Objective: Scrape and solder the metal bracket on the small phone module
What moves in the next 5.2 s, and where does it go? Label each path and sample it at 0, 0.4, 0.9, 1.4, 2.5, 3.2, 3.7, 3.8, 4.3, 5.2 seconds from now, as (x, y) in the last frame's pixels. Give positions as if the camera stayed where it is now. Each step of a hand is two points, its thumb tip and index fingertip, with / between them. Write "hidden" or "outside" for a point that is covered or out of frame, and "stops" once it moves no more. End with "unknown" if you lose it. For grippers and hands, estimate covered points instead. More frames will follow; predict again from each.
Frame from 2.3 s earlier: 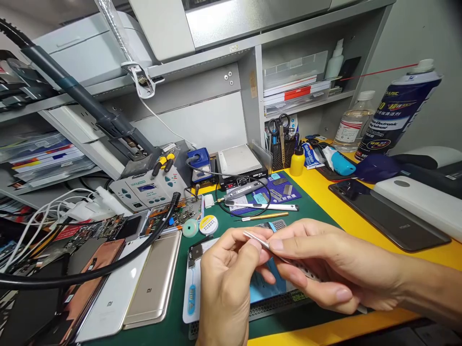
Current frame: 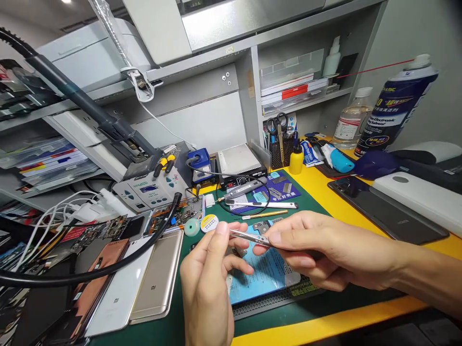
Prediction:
perforated metal tweezers: (263, 241) (262, 241) (265, 264) (266, 272) (255, 315) hidden hidden hidden (252, 258) (267, 250)
left hand: (226, 221)/(244, 229) (240, 223)/(245, 244) (257, 253)/(269, 271) (267, 288)/(275, 261) (223, 338)/(245, 311) outside outside (224, 342)/outside (231, 266)/(240, 265) (263, 250)/(252, 253)
right hand: (263, 235)/(274, 256) (262, 238)/(268, 257) (266, 282)/(296, 307) (289, 275)/(266, 273) (284, 322)/(274, 320) (283, 332)/(282, 345) (287, 332)/(291, 345) (282, 322)/(278, 327) (261, 264)/(254, 258) (267, 255)/(265, 257)

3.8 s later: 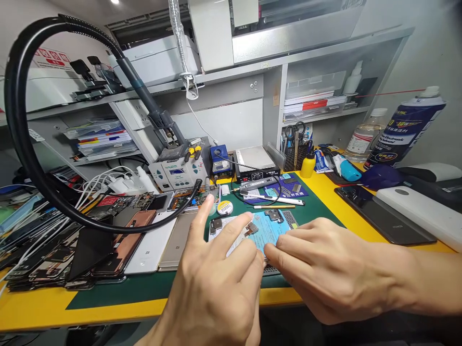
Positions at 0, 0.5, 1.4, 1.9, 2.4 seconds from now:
perforated metal tweezers: hidden (266, 228) (279, 223) stops
left hand: (253, 258)/(255, 275) (251, 229)/(256, 232) (278, 219)/(266, 225) (276, 222)/(268, 227) (255, 211)/(253, 227)
right hand: (288, 265)/(284, 272) (273, 234)/(266, 231) (279, 227)/(276, 230) (286, 226)/(277, 225) (283, 225)/(279, 229)

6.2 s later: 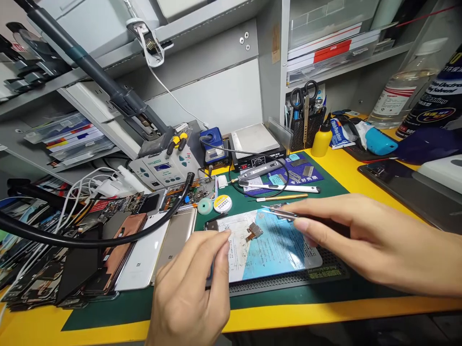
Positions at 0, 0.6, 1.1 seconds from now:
perforated metal tweezers: (290, 216) (345, 171) (309, 192)
left hand: (221, 250)/(232, 238) (273, 274)/(272, 257) (268, 276)/(276, 277)
right hand: (295, 223)/(272, 214) (321, 193)/(290, 197) (288, 197)/(289, 235)

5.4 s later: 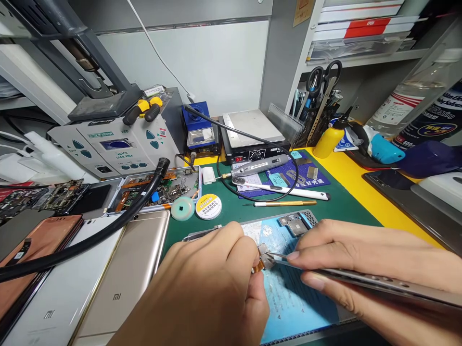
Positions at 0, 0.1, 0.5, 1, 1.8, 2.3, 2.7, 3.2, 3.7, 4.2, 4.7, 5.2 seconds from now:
perforated metal tweezers: (368, 281) (369, 277) (365, 262) (366, 244) (368, 245) (369, 245) (367, 244) (362, 232) (348, 225) (343, 223) (346, 225) (348, 225)
small phone module with metal bracket and orange flex cable: (263, 259) (264, 258) (265, 258) (265, 259) (266, 259) (266, 258) (266, 259) (266, 259) (269, 261) (274, 269) stops
left hand: (239, 265)/(247, 277) (238, 266)/(247, 277) (239, 266)/(251, 275) (239, 267)/(249, 276) (239, 266)/(248, 277) (240, 268)/(249, 277) (240, 267)/(249, 276) (238, 267)/(246, 278) (237, 268)/(250, 276) (238, 282)/(255, 283) (238, 282)/(253, 285) (235, 280)/(253, 285)
right hand: (310, 287)/(296, 273) (310, 281)/(294, 263) (308, 269)/(294, 255) (302, 258)/(295, 252) (300, 261)/(293, 258) (298, 260)/(292, 258) (299, 260)/(294, 261) (299, 254)/(295, 256) (301, 250)/(290, 244) (312, 242)/(295, 241) (319, 252)/(300, 246) (322, 254)/(304, 247)

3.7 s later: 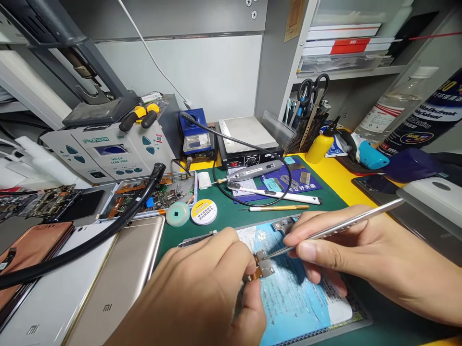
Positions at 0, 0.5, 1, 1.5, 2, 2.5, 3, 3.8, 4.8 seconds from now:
perforated metal tweezers: (336, 229) (331, 227) (334, 229) (335, 229) (334, 229) (337, 229) (336, 230) (348, 231) (344, 234)
small phone module with metal bracket and orange flex cable: (263, 266) (268, 274) (269, 274) (268, 274) (267, 272) (267, 273) (266, 273) (259, 269) (259, 268)
left hand: (232, 273)/(244, 281) (232, 288)/(249, 289) (232, 288)/(247, 290) (229, 286)/(247, 290) (227, 286)/(245, 289) (228, 284)/(246, 287) (226, 285)/(245, 288) (227, 277)/(242, 283) (247, 273)/(250, 273)
right hand: (293, 254)/(283, 248) (303, 246)/(287, 245) (309, 256)/(292, 250) (312, 258)/(296, 251) (311, 255)/(296, 251) (308, 248)/(295, 247) (311, 254)/(297, 250) (301, 254)/(298, 258) (293, 254)/(283, 254)

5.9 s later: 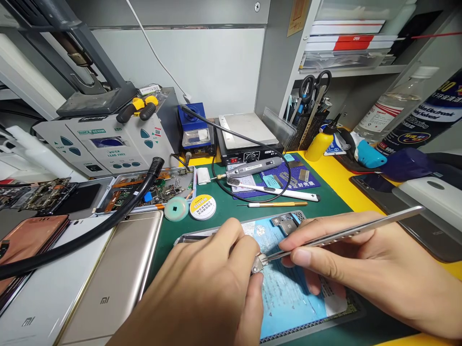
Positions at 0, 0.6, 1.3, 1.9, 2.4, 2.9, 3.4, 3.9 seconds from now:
perforated metal tweezers: (342, 235) (353, 233) (352, 233) (352, 234) (357, 236) (360, 238) (368, 240) (368, 240)
left hand: (242, 265)/(252, 270) (253, 266)/(256, 271) (253, 267)/(256, 272) (253, 266)/(257, 271) stops
right hand: (289, 255)/(282, 257) (290, 238)/(291, 261) (280, 245)/(293, 262) (285, 240)/(295, 263) (286, 241)/(294, 266) (288, 241)/(295, 266) stops

